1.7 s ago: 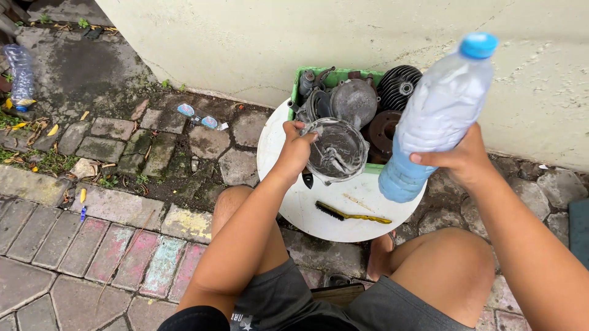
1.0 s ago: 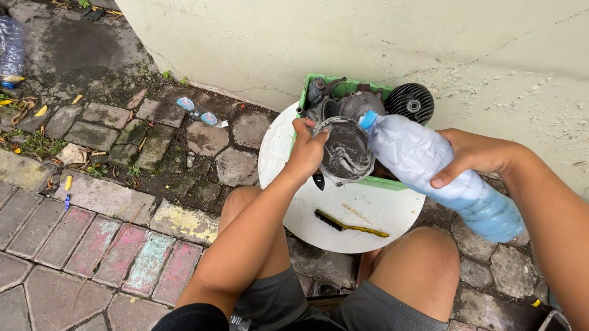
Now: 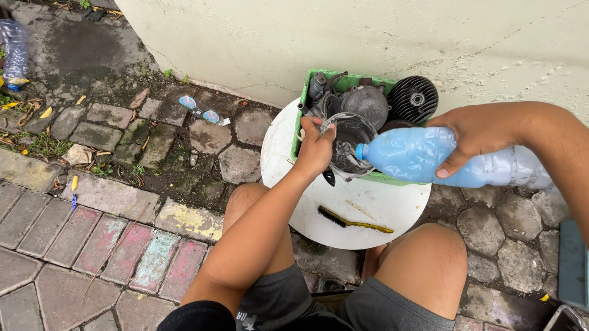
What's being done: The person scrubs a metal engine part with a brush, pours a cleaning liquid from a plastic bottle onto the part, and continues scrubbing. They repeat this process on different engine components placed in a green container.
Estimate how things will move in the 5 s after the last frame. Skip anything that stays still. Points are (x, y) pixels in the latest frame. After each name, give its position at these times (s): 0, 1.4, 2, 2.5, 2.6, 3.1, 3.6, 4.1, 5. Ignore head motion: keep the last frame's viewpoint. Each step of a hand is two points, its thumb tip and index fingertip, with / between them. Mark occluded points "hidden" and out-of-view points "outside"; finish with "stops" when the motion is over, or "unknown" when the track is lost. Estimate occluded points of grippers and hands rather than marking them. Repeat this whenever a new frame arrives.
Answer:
plastic bottle of blue cleaning liquid: (453, 159) (458, 152) (448, 193) (433, 194) (438, 190) stops
round metal engine cover with spout: (350, 144) (363, 133) (381, 144) (375, 146) (372, 147) (360, 162) (371, 172) (326, 164) (347, 165)
paintbrush with black-tipped wooden handle: (329, 176) (329, 176) (329, 176) (329, 176) (329, 176) (329, 176) (368, 171) (414, 166) (368, 151)
left hand: (329, 124)/(320, 127) (334, 117)/(326, 122) (359, 124)/(349, 124) (352, 125)/(344, 124) (347, 126)/(339, 125) (325, 147)/(318, 145) (334, 161)/(328, 159) (300, 152)/(297, 148) (320, 151)/(321, 151)
right hand: (439, 180)/(425, 154) (452, 165)/(462, 139) (442, 200)/(466, 172) (442, 209)/(459, 175) (453, 218)/(480, 169) (366, 233)/(362, 220) (352, 198)/(350, 189) (422, 177)/(421, 172) (370, 171)/(365, 163)

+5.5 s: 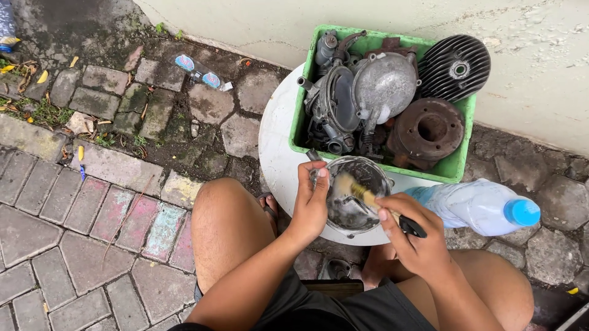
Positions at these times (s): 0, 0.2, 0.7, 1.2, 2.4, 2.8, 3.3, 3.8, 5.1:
paintbrush with black-tipped wooden handle: (378, 205) (378, 211) (386, 212) (375, 225) (361, 219) (382, 201) (403, 210) (396, 210) (361, 222)
left hand: (322, 172)/(326, 168) (322, 173)/(325, 169) (311, 170)/(314, 164) (315, 172)/(317, 168) (321, 175)/(325, 173) (321, 175)/(325, 172) (321, 174)/(323, 169) (318, 173)/(319, 169) (324, 174)/(327, 174)
right hand: (383, 215)/(376, 204) (380, 220)/(370, 209) (387, 225)/(377, 215) (374, 228)/(366, 224) (361, 233)/(348, 221) (379, 218)/(373, 203) (405, 214)/(396, 205) (397, 217)/(388, 210) (360, 237)/(348, 222)

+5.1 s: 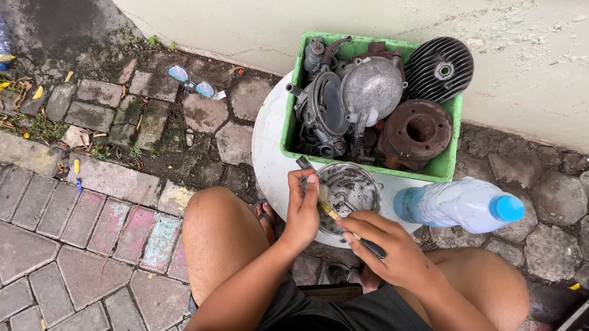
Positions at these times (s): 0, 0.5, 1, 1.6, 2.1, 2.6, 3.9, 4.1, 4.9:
paintbrush with black-tipped wooden handle: (345, 223) (367, 202) (358, 213) (364, 215) (372, 230) (368, 202) (377, 201) (357, 227) (381, 206)
right hand: (349, 239)/(336, 224) (368, 220)/(362, 201) (359, 228)/(350, 213) (367, 225)/(356, 214) (368, 232)/(358, 230) (369, 218)/(362, 204) (376, 214)/(371, 202) (358, 236)/(347, 229) (380, 220)/(375, 212)

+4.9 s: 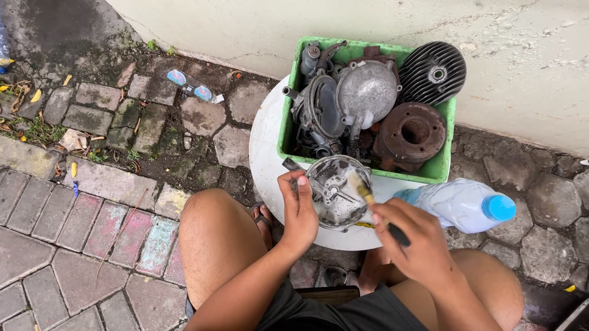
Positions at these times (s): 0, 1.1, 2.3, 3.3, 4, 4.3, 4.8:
round metal engine cover with spout: (338, 190) (340, 195) (344, 199) (336, 194) (337, 194) (341, 198) (345, 202)
paintbrush with black-tipped wooden handle: (375, 207) (353, 227) (347, 221) (363, 228) (369, 216) (363, 222) (354, 232)
left hand: (300, 180)/(305, 177) (303, 180)/(307, 178) (302, 184)/(309, 181) (298, 182)/(304, 180) (297, 182)/(305, 179) (302, 184)/(309, 183) (306, 184)/(314, 184)
right hand: (374, 221)/(369, 213) (355, 235)/(343, 223) (348, 233)/(338, 224) (362, 232)/(355, 228) (371, 223)/(364, 216) (365, 228)/(356, 220) (352, 236)/(341, 232)

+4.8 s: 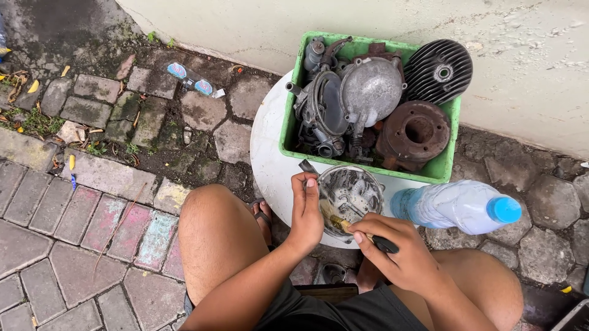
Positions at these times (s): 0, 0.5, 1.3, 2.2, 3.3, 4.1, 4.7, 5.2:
paintbrush with black-tipped wooden handle: (359, 232) (374, 200) (374, 218) (358, 224) (375, 216) (359, 214) (370, 205) (366, 224)
right hand: (357, 236)/(346, 231) (373, 213)/(368, 199) (372, 225)/(367, 221) (357, 232)/(347, 222) (375, 222)/(367, 215) (362, 230)/(353, 218) (370, 219)/(365, 212) (364, 232)/(355, 224)

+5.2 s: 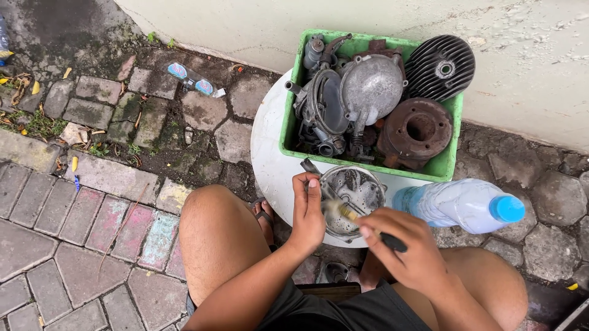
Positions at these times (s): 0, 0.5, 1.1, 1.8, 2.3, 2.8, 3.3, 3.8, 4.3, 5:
round metal engine cover with spout: (351, 201) (349, 197) (341, 192) (345, 202) (353, 239) (317, 193) (330, 187) (337, 184) stops
paintbrush with black-tipped wooden handle: (365, 224) (366, 204) (359, 215) (374, 234) (394, 292) (356, 244) (363, 221) (368, 211) (375, 215) (368, 219)
left hand: (315, 182)/(320, 184) (309, 181)/(314, 180) (301, 181)/(306, 177) (310, 187)/(312, 179) (340, 192)/(349, 185) (316, 152)/(318, 153) (330, 153)/(332, 153) (331, 150)/(336, 148) stops
right hand: (364, 233)/(355, 225) (363, 224)/(359, 209) (357, 234)/(353, 222) (374, 237)/(369, 237) (396, 308)/(386, 294) (359, 256)/(346, 244) (361, 229)/(353, 225) (366, 219)/(361, 216) (374, 223)/(367, 217) (367, 228)/(358, 221)

